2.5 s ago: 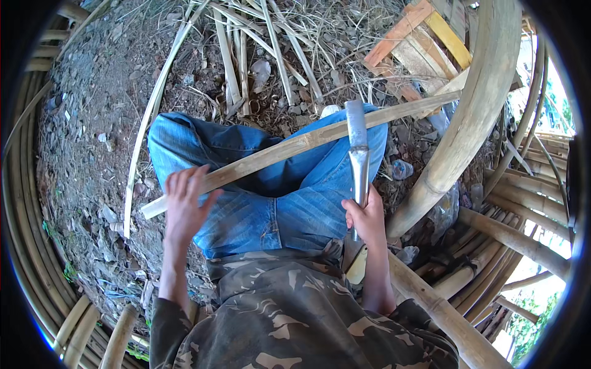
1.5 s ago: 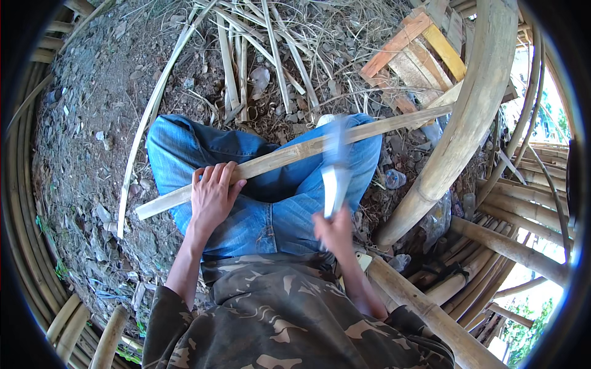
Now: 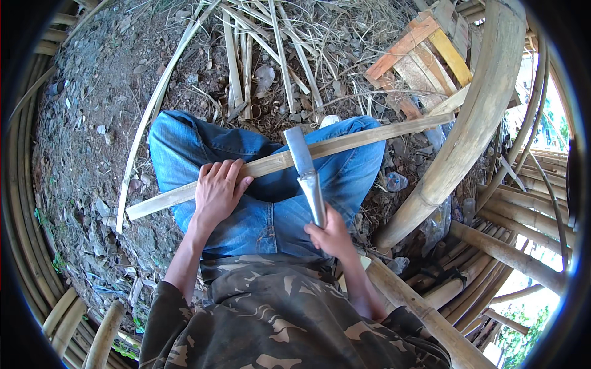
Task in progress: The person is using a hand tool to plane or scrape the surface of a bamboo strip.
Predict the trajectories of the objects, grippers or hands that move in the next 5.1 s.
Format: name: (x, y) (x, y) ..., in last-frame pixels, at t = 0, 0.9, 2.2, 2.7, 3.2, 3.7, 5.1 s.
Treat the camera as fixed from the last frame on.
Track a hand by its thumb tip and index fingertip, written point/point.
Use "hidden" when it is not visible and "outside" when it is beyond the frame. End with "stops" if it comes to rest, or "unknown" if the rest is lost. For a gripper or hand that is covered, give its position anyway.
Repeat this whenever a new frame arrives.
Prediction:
metal hand blade: (309, 182) (372, 169) (393, 166) (369, 170) (305, 184) (356, 171) (395, 171)
left hand: (251, 176)/(241, 159) (257, 181)/(244, 163) (251, 179)/(243, 159) (262, 177)/(254, 156) (262, 177)/(252, 157) (265, 177)/(254, 157) (252, 179)/(246, 158)
right hand: (307, 227)/(311, 213) (332, 203)/(342, 192) (367, 197)/(377, 184) (336, 204)/(345, 194) (302, 227)/(303, 208) (332, 211)/(338, 198) (355, 195)/(367, 186)

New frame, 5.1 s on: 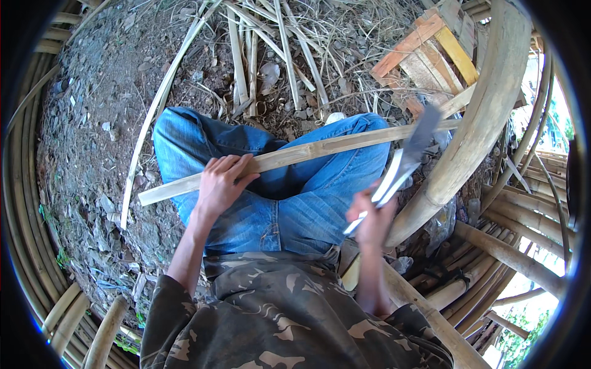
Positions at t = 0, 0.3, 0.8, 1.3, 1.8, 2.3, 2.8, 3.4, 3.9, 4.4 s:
metal hand blade: (400, 170) (380, 168) (324, 180) (376, 171) (351, 182) (393, 173) (406, 176) (352, 179) (392, 180) (331, 176)
left hand: (256, 176)/(250, 155) (265, 175)/(259, 153) (267, 176)/(260, 154) (268, 177)/(261, 154) (270, 176)/(263, 153) (269, 172)/(261, 150) (267, 173)/(259, 152) stops
right hand: (359, 194)/(371, 184) (349, 203)/(358, 191) (313, 220)/(319, 208) (347, 209)/(356, 198) (333, 221)/(337, 210) (360, 204)/(370, 193) (361, 202)/(372, 191) (333, 214)/(338, 202) (349, 202)/(358, 193) (320, 218)/(324, 205)

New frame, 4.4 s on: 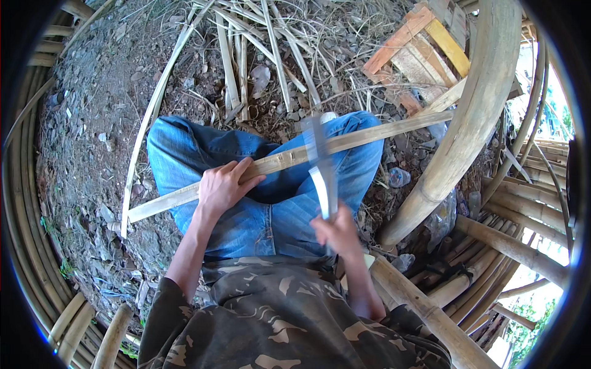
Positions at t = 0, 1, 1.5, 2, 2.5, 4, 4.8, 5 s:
metal hand blade: (323, 177) (384, 163) (336, 174) (409, 174) (316, 181) (363, 169) (369, 167) (368, 163)
left hand: (261, 175)/(248, 157) (234, 187)/(222, 164) (258, 176)/(235, 168) (259, 177)/(234, 171) (260, 176)/(235, 170) (264, 177)/(237, 171) (246, 184)/(227, 164) (247, 181)/(229, 167)
right hand: (314, 220)/(318, 206) (356, 196)/(366, 183) (322, 215)/(326, 204) (366, 194)/(379, 185) (309, 222)/(314, 208) (337, 209)/(343, 195) (344, 206)/(354, 196) (344, 201)/(354, 189)

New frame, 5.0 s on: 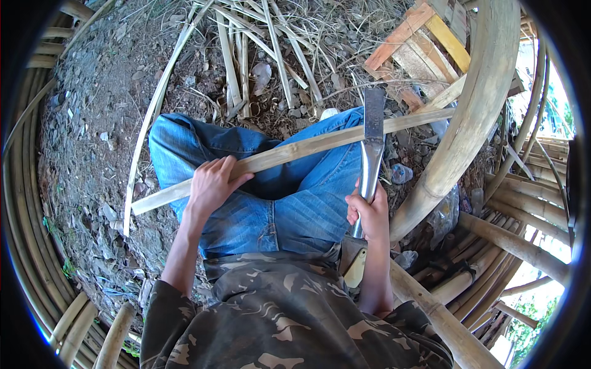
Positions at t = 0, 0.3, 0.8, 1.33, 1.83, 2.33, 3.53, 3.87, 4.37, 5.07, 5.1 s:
metal hand blade: (371, 159) (367, 164) (347, 167) (369, 171) (336, 171) (367, 168) (375, 167) (373, 162) (351, 156) (350, 166) (354, 164)
flat bamboo strip: (292, 152) (297, 147) (298, 148) (297, 149) (294, 152) (294, 149) (290, 156) (287, 155) (306, 144) (301, 145) (300, 144)
left hand: (250, 177)/(232, 163) (246, 178)/(230, 163) (253, 176)/(226, 170) (254, 176)/(227, 171) (255, 177)/(227, 171) (257, 175)/(229, 171) (258, 177)/(231, 173) (258, 175)/(232, 171) (265, 171)/(242, 158) (246, 171)/(224, 162) (250, 170)/(225, 162)
right hand: (348, 196)/(357, 185) (345, 203)/(354, 190) (328, 206)/(335, 195) (332, 203)/(340, 190) (326, 210)/(332, 198) (329, 207)/(337, 197) (329, 209)/(333, 204) (339, 200)/(344, 190) (333, 194)/(338, 172) (341, 203)/(348, 182) (344, 206)/(350, 186)

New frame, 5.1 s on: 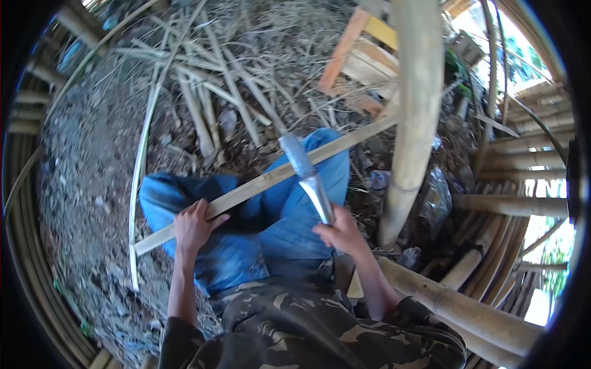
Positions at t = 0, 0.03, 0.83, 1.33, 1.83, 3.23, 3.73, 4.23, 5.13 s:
metal hand blade: (313, 187) (317, 184) (340, 172) (280, 210) (316, 186) (310, 190) (271, 213) (270, 202) (275, 209)
flat bamboo strip: (265, 181) (264, 180) (255, 190) (253, 193) (251, 195) (252, 191) (250, 195) (251, 190) (264, 179)
left hand: (223, 217)/(203, 214) (226, 215)/(204, 213) (210, 215)/(200, 218) (207, 213)/(202, 217) (206, 216)/(201, 219) (209, 210)/(205, 215) (213, 209)/(208, 213) (217, 210)/(208, 211) (220, 214)/(206, 209)
right hand: (314, 223)/(316, 201) (317, 224)/(319, 205) (317, 209)/(322, 198) (284, 246)/(286, 234) (306, 226)/(310, 212) (300, 229)/(304, 220) (279, 249)/(277, 237) (278, 244)/(275, 229) (292, 243)/(292, 231)

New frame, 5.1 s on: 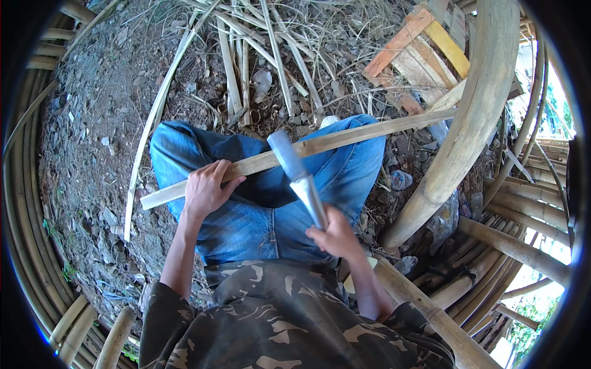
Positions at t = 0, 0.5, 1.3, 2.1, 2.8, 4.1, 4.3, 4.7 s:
metal hand blade: (302, 184) (375, 164) (339, 171) (324, 179) (371, 172) (360, 175) (378, 167) (346, 171)
flat bamboo strip: (299, 150) (293, 151) (295, 153) (292, 158) (292, 157) (294, 156) (286, 156) (294, 156)
left hand: (243, 175)/(227, 167) (242, 178)/(226, 170) (246, 179)/(229, 170) (245, 182)/(225, 176) (245, 183)/(225, 177) (250, 180)/(225, 176) (245, 182)/(223, 174) (228, 188)/(219, 168)
right hand: (310, 225)/(313, 212) (345, 200)/(353, 187) (317, 208)/(321, 196) (316, 220)/(318, 207) (343, 209)/(349, 201) (334, 214)/(341, 202) (353, 194)/(363, 186) (327, 200)/(334, 191)

